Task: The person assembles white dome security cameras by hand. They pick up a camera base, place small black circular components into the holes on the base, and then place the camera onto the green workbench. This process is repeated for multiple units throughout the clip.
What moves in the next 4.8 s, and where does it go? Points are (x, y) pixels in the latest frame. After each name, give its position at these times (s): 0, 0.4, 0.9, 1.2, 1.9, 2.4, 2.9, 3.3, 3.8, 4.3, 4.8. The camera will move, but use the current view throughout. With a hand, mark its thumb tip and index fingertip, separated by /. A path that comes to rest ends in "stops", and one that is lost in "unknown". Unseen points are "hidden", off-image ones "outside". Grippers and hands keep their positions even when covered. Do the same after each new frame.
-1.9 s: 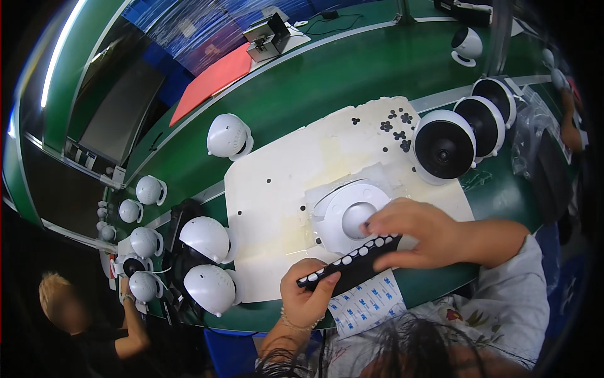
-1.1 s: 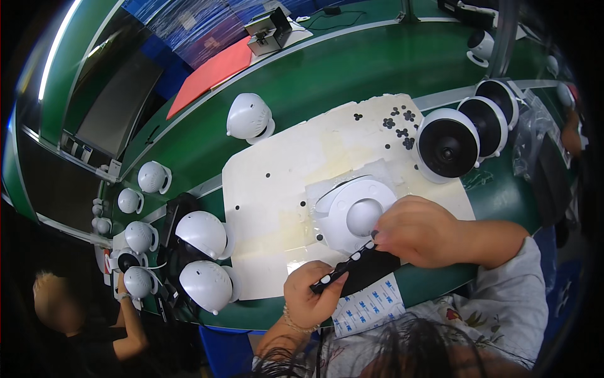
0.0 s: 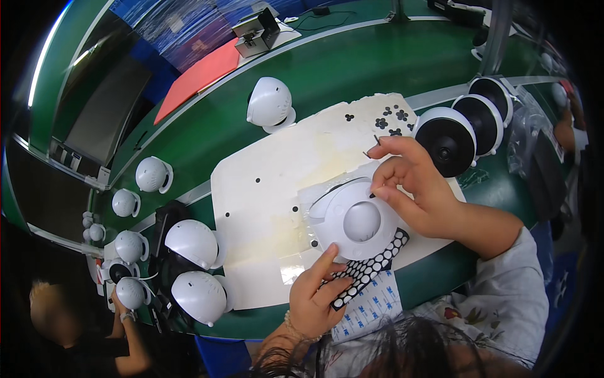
black adhesive pad sheet: (370, 268) (370, 268) (368, 268) (365, 267) (362, 268) (362, 267) (363, 263) (367, 263) (367, 264) (361, 259) (352, 255)
white dome camera: (354, 219) (354, 217) (351, 216) (344, 219) (340, 217) (342, 215) (351, 213) (352, 213) (354, 212) (320, 175) (297, 79)
small black round pad: (372, 196) (369, 193) (357, 201) (338, 209) (335, 202) (335, 202) (335, 202) (335, 202) (335, 202) (310, 152) hidden
left hand: (344, 291)/(348, 279) (345, 296)/(348, 279) (341, 290)/(347, 275) (344, 287)/(347, 275) (341, 283)/(346, 270) (342, 280)/(347, 269) (341, 280)/(345, 269) (341, 282)/(344, 271) (341, 282)/(343, 271) (335, 287)/(337, 273) (327, 282)/(328, 267)
right hand: (385, 195)/(377, 144) (384, 192)/(373, 141) (374, 203)/(357, 171) (352, 207)/(331, 167) (368, 248)/(370, 243) (378, 255)/(369, 242) (388, 269)/(384, 269) (393, 229)/(392, 224) (396, 235)/(394, 224) (362, 168)/(355, 155) (317, 113)/(316, 106)

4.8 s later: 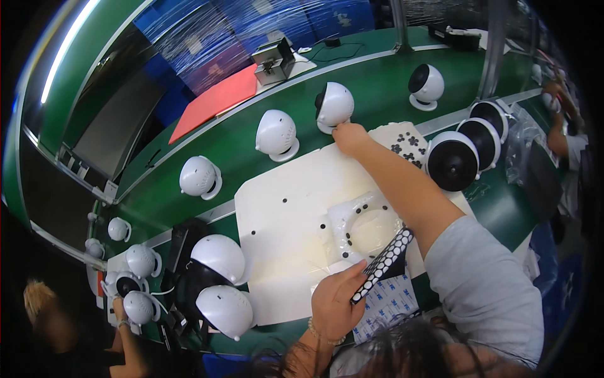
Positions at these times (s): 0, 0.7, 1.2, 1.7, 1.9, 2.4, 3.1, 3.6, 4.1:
black adhesive pad sheet: (383, 264) (375, 269) (387, 296) (387, 296) (383, 296) (387, 301) (386, 298) (379, 299) (377, 297)
white dome camera: (334, 106) (367, 106) stops
white dome camera: (426, 86) (435, 84) (404, 108) (361, 256) (355, 248) stops
white dome camera: (277, 134) (277, 134) (277, 134) (277, 134) (277, 134) (301, 98) (238, 249) stops
white dome camera: (200, 177) (200, 177) (200, 177) (200, 177) (200, 177) (200, 177) (200, 177) (238, 179) (264, 200)
left hand: (359, 291)/(363, 275) (352, 287)/(353, 278) (357, 318)/(365, 305) (360, 319)/(368, 309) (350, 320)/(365, 309) (351, 323)/(369, 314) (354, 324)/(368, 313) (350, 323)/(363, 312) (346, 322)/(354, 311)
right hand: (340, 140)/(338, 133) (440, 99)/(435, 66) (447, 128)/(415, 77) (376, 235)/(353, 199) (321, 198)/(308, 154) (297, 118)/(295, 75) (243, 206)/(222, 165) (265, 191)/(235, 156) (340, 224)/(339, 193)

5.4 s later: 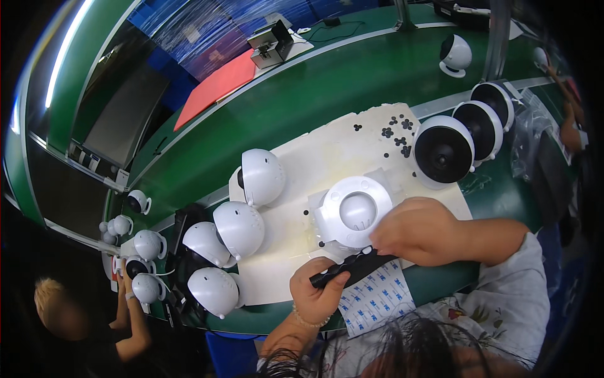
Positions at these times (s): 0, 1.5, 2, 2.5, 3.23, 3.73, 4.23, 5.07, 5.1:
black adhesive pad sheet: (357, 266) (363, 262) (378, 263) (378, 262) (373, 264) (373, 262) (370, 263) (372, 258) (370, 258)
small black round pad: hidden hidden (367, 189) (365, 187) (338, 205) stops
left hand: (346, 270)/(338, 266) (352, 278)/(346, 269) (352, 286)/(354, 276) (352, 286)/(354, 275) (353, 283)/(356, 269) (353, 278)/(356, 267) (354, 275)/(354, 266) (351, 272)/(349, 267) (351, 272)/(349, 267)
right hand: (389, 252)/(377, 243) (381, 290)/(364, 291) (384, 188)/(365, 153) (382, 190)/(365, 165) (357, 208)/(336, 184) (381, 240)/(381, 234) (378, 247)/(377, 237) (376, 271)/(374, 268) (381, 268)/(379, 265)

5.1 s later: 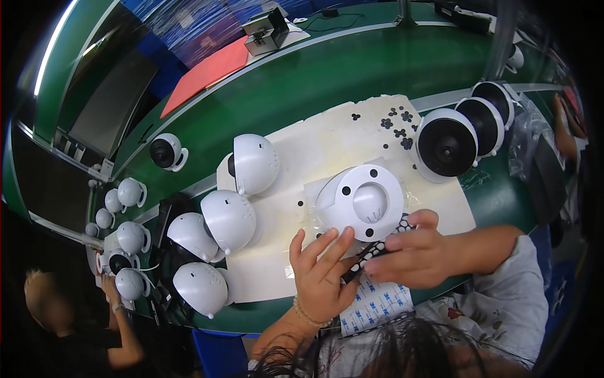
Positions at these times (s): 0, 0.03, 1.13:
right hand: (382, 265)/(380, 263) (387, 263)/(386, 259) (400, 212)/(389, 192)

